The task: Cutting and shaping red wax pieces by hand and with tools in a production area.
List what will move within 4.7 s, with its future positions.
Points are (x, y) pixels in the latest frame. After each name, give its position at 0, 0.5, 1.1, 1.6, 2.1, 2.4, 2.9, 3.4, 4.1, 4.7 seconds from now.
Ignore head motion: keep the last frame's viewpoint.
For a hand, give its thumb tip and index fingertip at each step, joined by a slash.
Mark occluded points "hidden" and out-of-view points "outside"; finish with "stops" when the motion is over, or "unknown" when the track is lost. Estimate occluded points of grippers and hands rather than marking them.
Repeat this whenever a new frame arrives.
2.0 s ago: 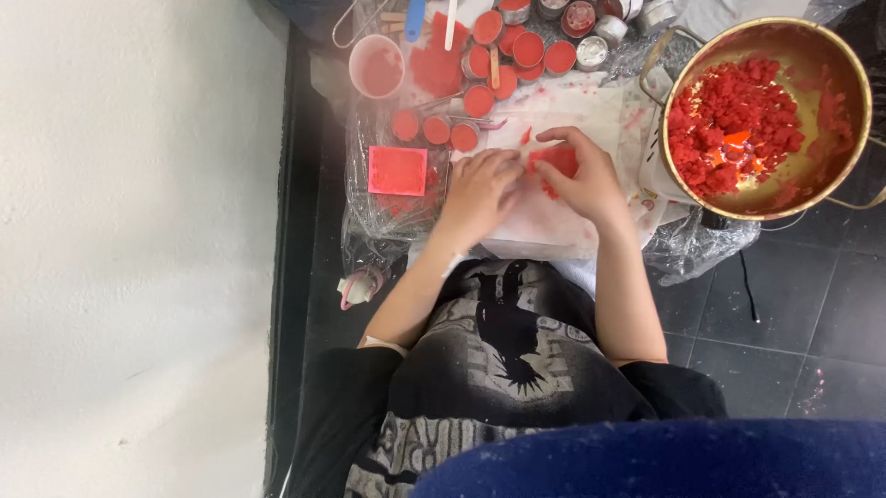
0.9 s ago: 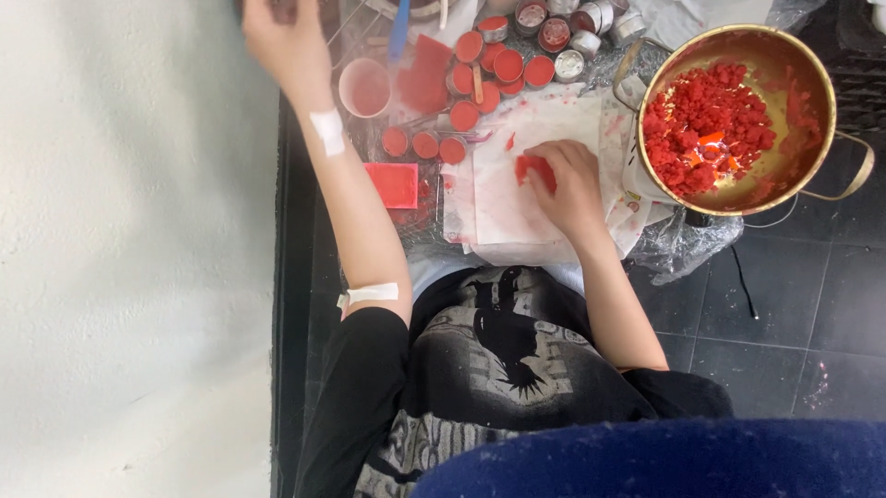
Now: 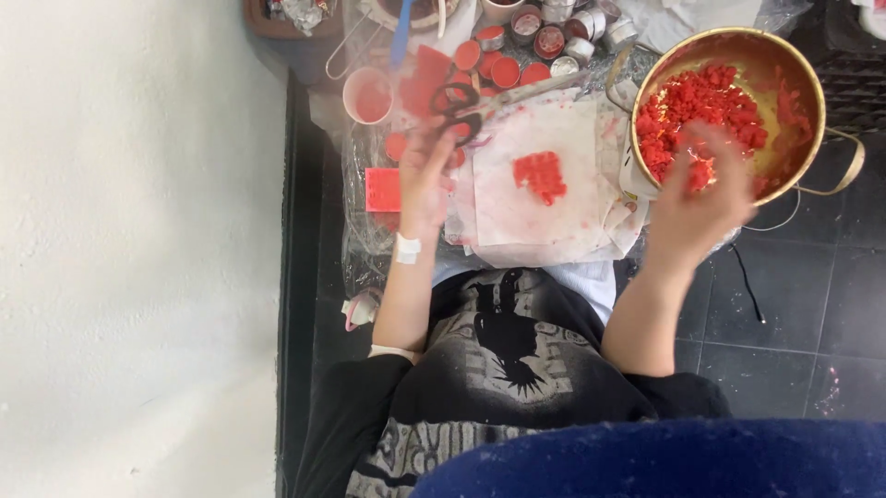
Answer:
black-handled scissors: (482, 108) (551, 155) (553, 162) (551, 166) (524, 183) (532, 185) (524, 190) (530, 183) stops
textured red wax sheet: (540, 176) (540, 176) (529, 161) (466, 114) (478, 139) (486, 131) (484, 136) stops
left hand: (450, 136)/(442, 119) (506, 185)/(509, 175) (526, 176)/(518, 142) (485, 142)/(471, 125) (501, 147)/(497, 135) (504, 148)/(502, 135) (498, 146)/(496, 133) (503, 149)/(504, 141) stops
right hand: (688, 149)/(696, 126) (529, 193)/(541, 152) (530, 198)/(538, 167) (528, 206)/(527, 172) (513, 211)/(516, 200) (522, 217)/(529, 200) (513, 214)/(522, 199) (519, 209)/(524, 199) (520, 211)/(525, 204) (520, 210)/(526, 206)

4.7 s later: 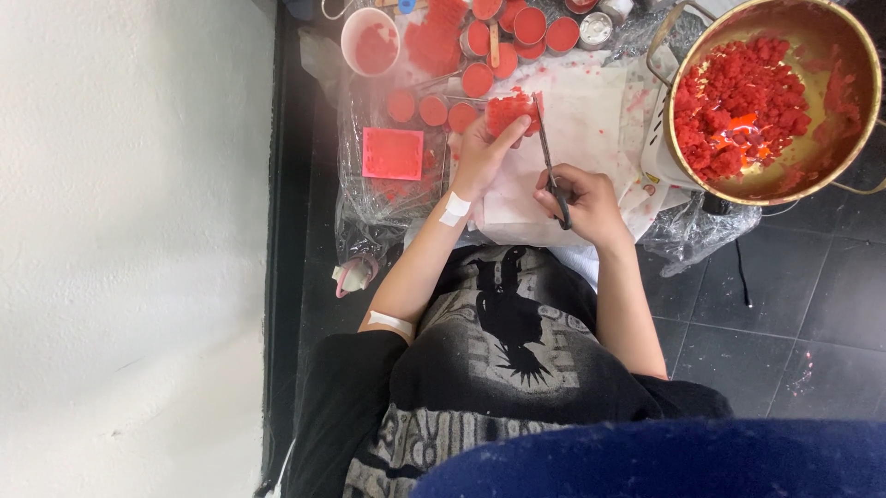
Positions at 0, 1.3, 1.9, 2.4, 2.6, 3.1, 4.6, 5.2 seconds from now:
black-handled scissors: (550, 167) (559, 173) (548, 178) (559, 187) (547, 191) stops
textured red wax sheet: (512, 113) (496, 94) (511, 101) (504, 104) (504, 106) (500, 107) (506, 112) (532, 119)
left hand: (524, 121)/(528, 119) (503, 115)/(518, 109) (516, 118)/(535, 100) (496, 117)/(518, 116) (502, 115)/(524, 106) (499, 113)/(521, 120) (499, 109)/(513, 104) (529, 130)/(502, 144)
right hand: (536, 194)/(542, 190) (560, 192)/(542, 198) (546, 197)/(534, 202) (559, 217)/(554, 215) (544, 224)/(543, 223) (542, 218)/(542, 217) (541, 223)/(542, 221) (552, 240)/(549, 226)

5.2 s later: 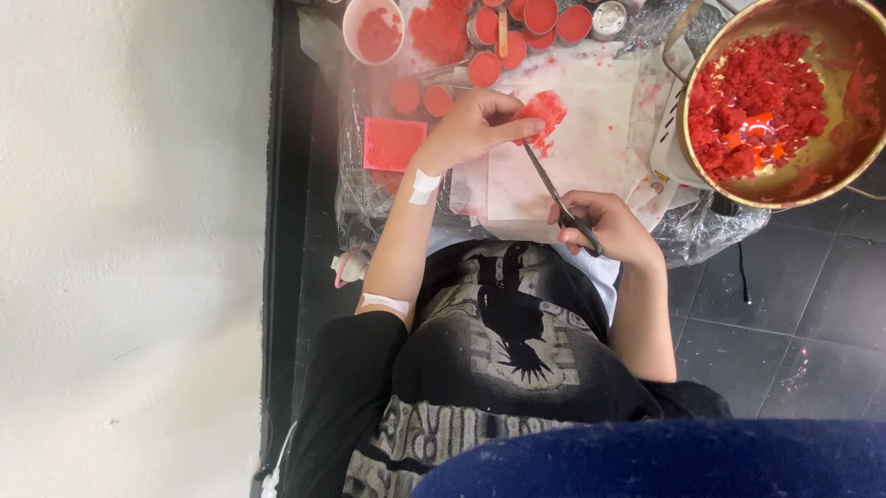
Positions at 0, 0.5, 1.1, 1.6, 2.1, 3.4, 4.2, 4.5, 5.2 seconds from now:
black-handled scissors: (554, 194) (561, 193) (561, 192) (558, 191) (555, 189) (570, 179) (612, 147) (589, 152) (589, 155)
textured red wax sheet: (541, 115) (546, 114) (557, 116) (547, 114) (536, 120) (523, 134) stops
left hand: (538, 126)/(509, 140) (541, 116)/(517, 137) (528, 142)/(526, 112) (526, 141)/(522, 112) (519, 139)/(510, 105) (522, 147)/(524, 127) (528, 166)/(533, 152) (506, 186)/(512, 164) (420, 147)/(422, 127)
right hand: (557, 238)/(554, 224) (558, 232)/(556, 219) (552, 231)/(555, 215) (550, 230)/(553, 212) (546, 230)/(555, 214) (554, 215)/(560, 202) (592, 187)/(627, 141) (583, 179)/(602, 151) (454, 184)/(443, 176)

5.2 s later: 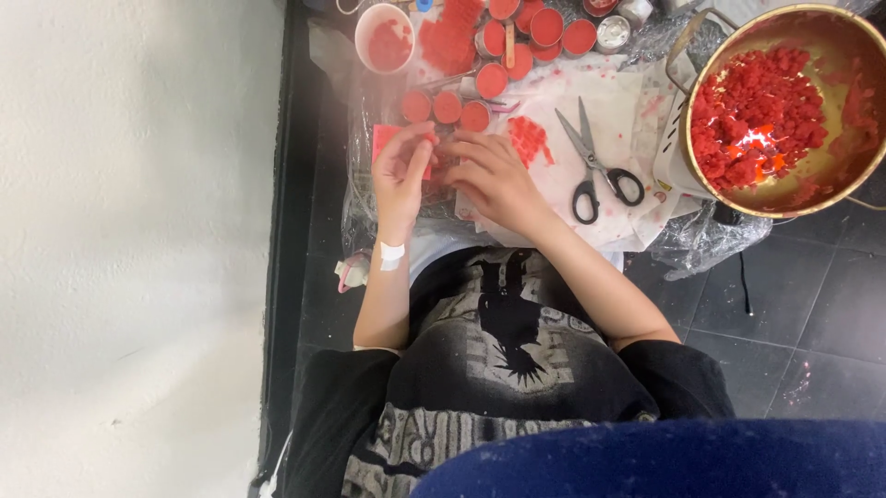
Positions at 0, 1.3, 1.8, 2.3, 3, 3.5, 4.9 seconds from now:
small red wax cutout: (429, 138) (549, 160) (549, 162) (549, 162) (549, 161) (547, 160) hidden
left hand: (428, 147)/(431, 127) (545, 169)/(548, 156) (542, 169)/(548, 155) (544, 170)/(550, 156) (548, 166)/(551, 158) (546, 166)/(547, 158) (502, 185)/(500, 179)
right hand: (461, 184)/(450, 175) (575, 183)/(564, 176) (575, 186)/(562, 178) (572, 185)/(558, 176) (569, 184)/(558, 175) (566, 185)/(555, 177) (537, 132)/(526, 108)

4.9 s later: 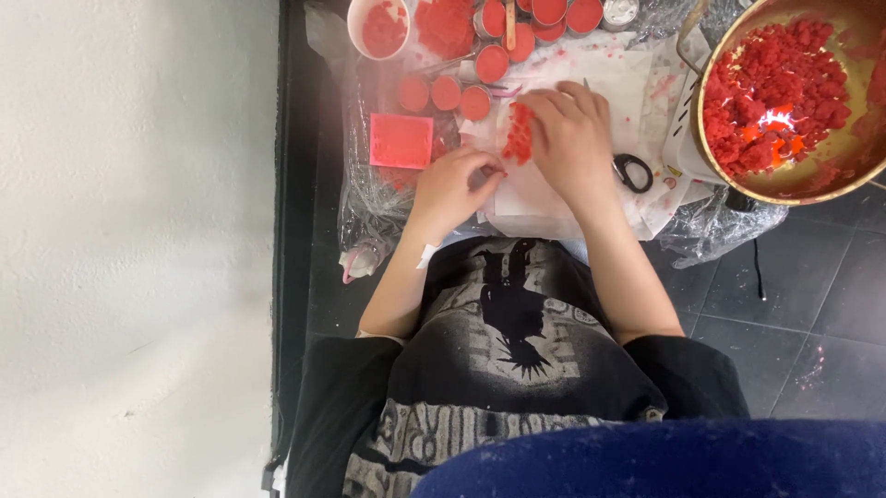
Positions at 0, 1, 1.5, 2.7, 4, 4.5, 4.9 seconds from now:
thin pink sculpting tool: hidden (566, 154) (546, 155) (546, 150) stops
small red wax cutout: hidden (492, 134) (513, 138) (524, 137) (529, 143) stops
left hand: (500, 177)/(497, 170) (486, 139)/(483, 127) (509, 149)/(513, 125) (516, 146)/(522, 130) (524, 150)/(525, 135) (520, 150)/(523, 133) (523, 153)/(527, 139)
right hand: (535, 121)/(523, 97) (614, 128)/(619, 106) (537, 163)/(533, 146) (538, 156)/(554, 146) (540, 151)/(556, 141) (544, 156)/(562, 145) (541, 160)/(558, 148)

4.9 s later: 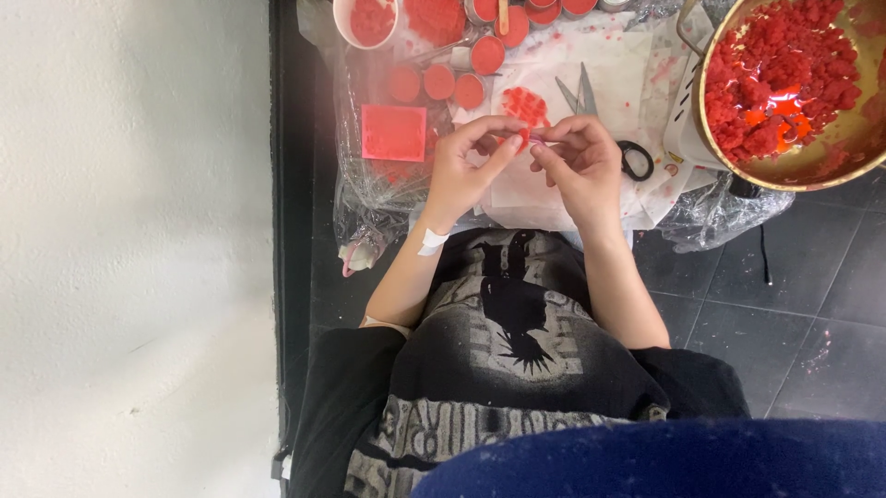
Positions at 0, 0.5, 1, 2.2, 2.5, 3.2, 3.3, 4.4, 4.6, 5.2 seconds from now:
right hand: (537, 149)/(554, 136) (538, 147)/(555, 141) (539, 146)/(550, 141) (523, 150)/(537, 142) (536, 144)/(540, 138) (550, 141)/(557, 120) (550, 142)/(559, 119) (546, 141)/(568, 150) (545, 141)/(570, 157) (548, 139)/(577, 164)

